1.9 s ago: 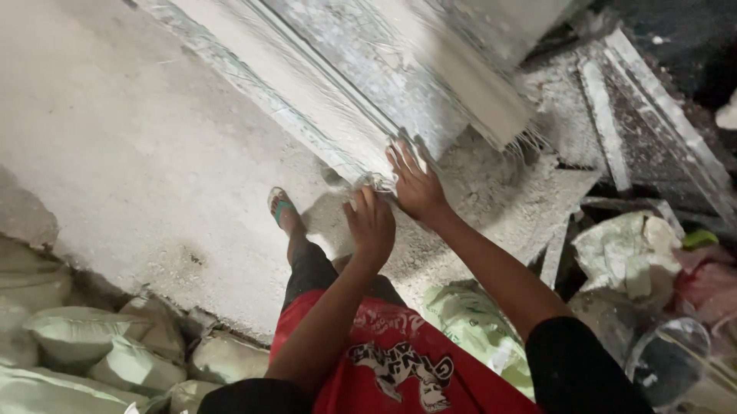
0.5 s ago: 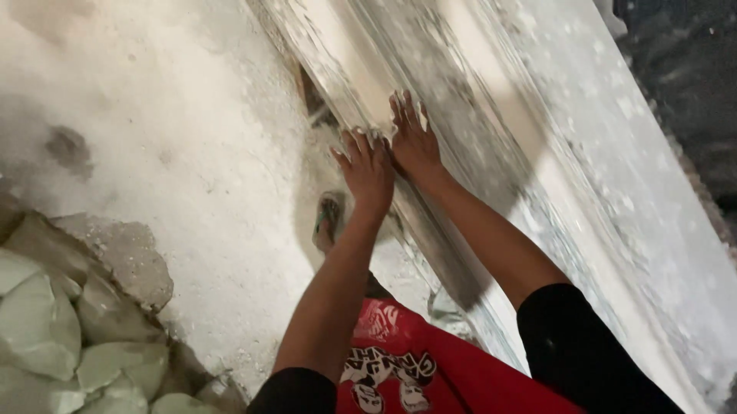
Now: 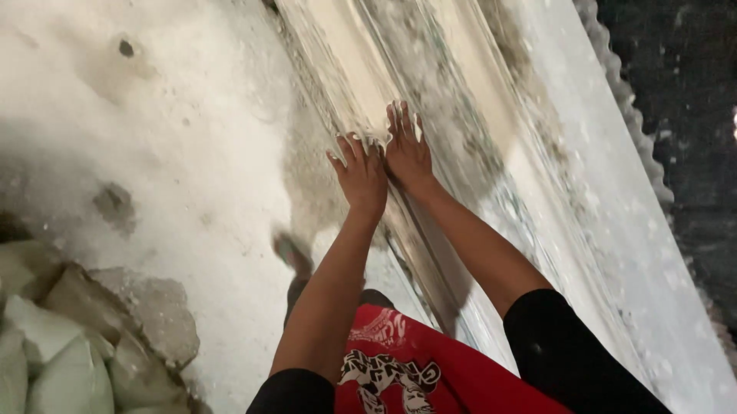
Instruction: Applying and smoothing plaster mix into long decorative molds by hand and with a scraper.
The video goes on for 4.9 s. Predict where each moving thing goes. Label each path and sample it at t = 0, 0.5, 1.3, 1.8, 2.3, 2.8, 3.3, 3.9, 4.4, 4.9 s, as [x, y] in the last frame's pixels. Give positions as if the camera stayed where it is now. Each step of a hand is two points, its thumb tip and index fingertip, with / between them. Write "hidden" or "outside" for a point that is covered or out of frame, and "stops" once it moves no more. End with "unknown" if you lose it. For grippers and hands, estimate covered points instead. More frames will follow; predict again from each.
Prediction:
left hand: [381, 153]/[370, 148] outside outside outside outside outside outside outside outside outside
right hand: [385, 141]/[390, 108] outside outside outside outside [390, 19]/[378, 12] outside outside outside outside

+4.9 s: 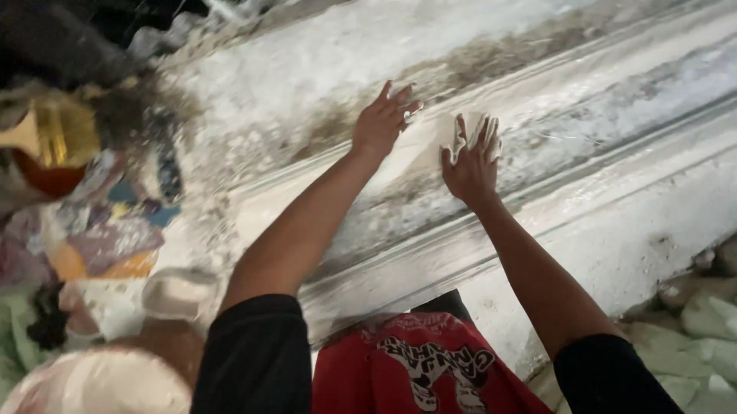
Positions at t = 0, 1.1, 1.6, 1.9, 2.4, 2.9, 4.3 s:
left hand: [398, 117]/[406, 103] outside outside outside outside outside outside
right hand: [444, 153]/[460, 117] outside outside outside outside outside outside

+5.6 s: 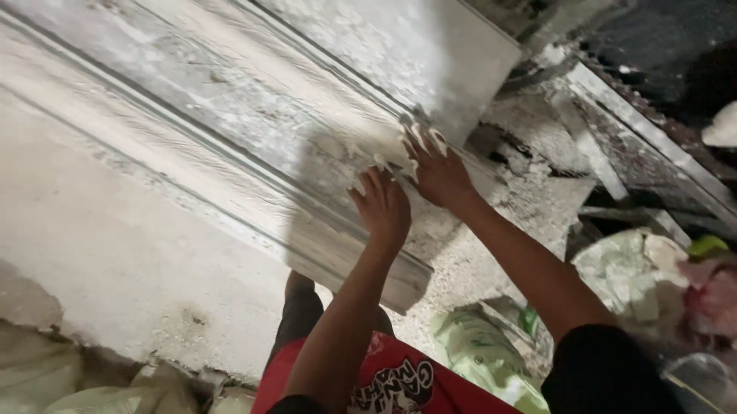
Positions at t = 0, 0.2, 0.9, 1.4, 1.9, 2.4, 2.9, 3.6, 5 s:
left hand: [394, 185]/[385, 180] [378, 173]/[367, 162] [211, 60]/[198, 47] outside outside outside outside outside outside
right hand: [407, 175]/[410, 144] [375, 149]/[378, 125] [196, 26]/outside outside outside outside outside outside [247, 73]/[276, 56]

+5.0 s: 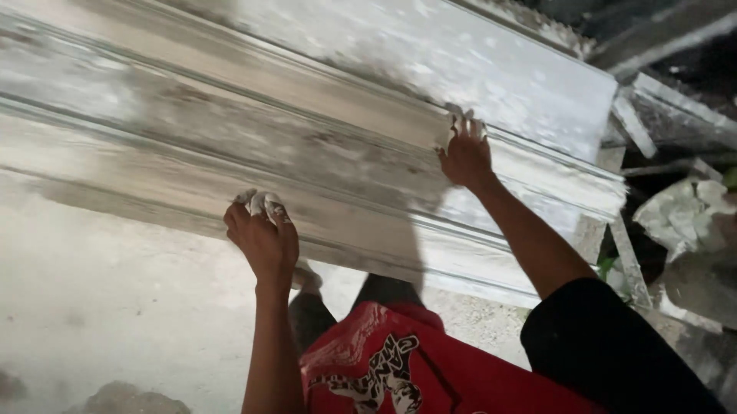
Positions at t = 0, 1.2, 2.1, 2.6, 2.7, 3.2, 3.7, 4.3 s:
left hand: [282, 209]/[274, 217] [527, 287]/[513, 287] [247, 285]/[241, 271] outside outside outside outside outside
right hand: [437, 152]/[454, 132] [601, 144]/[597, 147] [343, 125]/[346, 78] outside outside outside outside outside

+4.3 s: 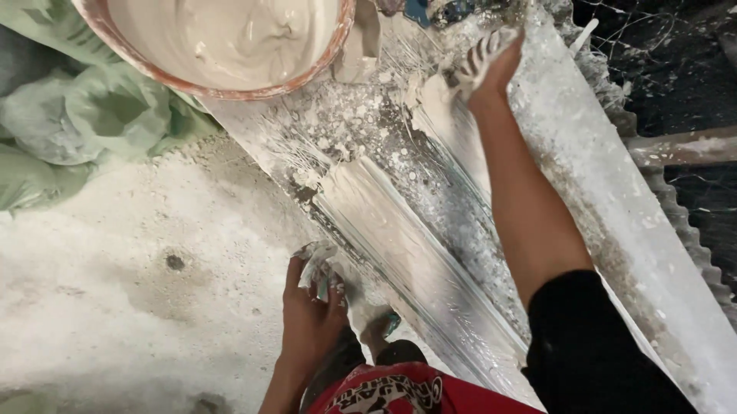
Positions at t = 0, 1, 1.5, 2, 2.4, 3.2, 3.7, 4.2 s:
left hand: [336, 285]/[326, 247] [320, 279]/[305, 260] [418, 381]/[403, 361] outside outside [581, 403]/[572, 395] [583, 413]/[578, 406] outside/[572, 413]
right hand: [513, 30]/[482, 34] [324, 186]/[345, 160] [436, 316]/[457, 289] outside outside [617, 370]/[626, 362] [646, 350]/[633, 338] [608, 374]/[616, 358]

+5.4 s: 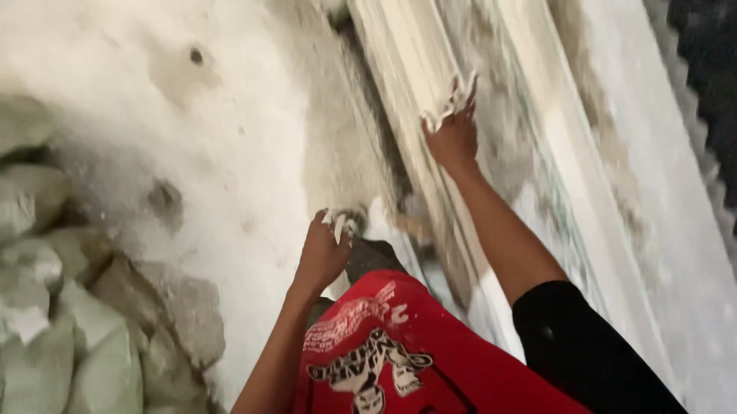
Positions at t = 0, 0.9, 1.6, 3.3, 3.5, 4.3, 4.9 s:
thin yellow string loop: hidden hidden hidden hidden hidden outside [501, 229]
left hand: [349, 228]/[344, 213] outside outside unknown
right hand: [417, 116]/[454, 103] outside [434, 3]/outside outside outside outside [511, 252]/[514, 255]

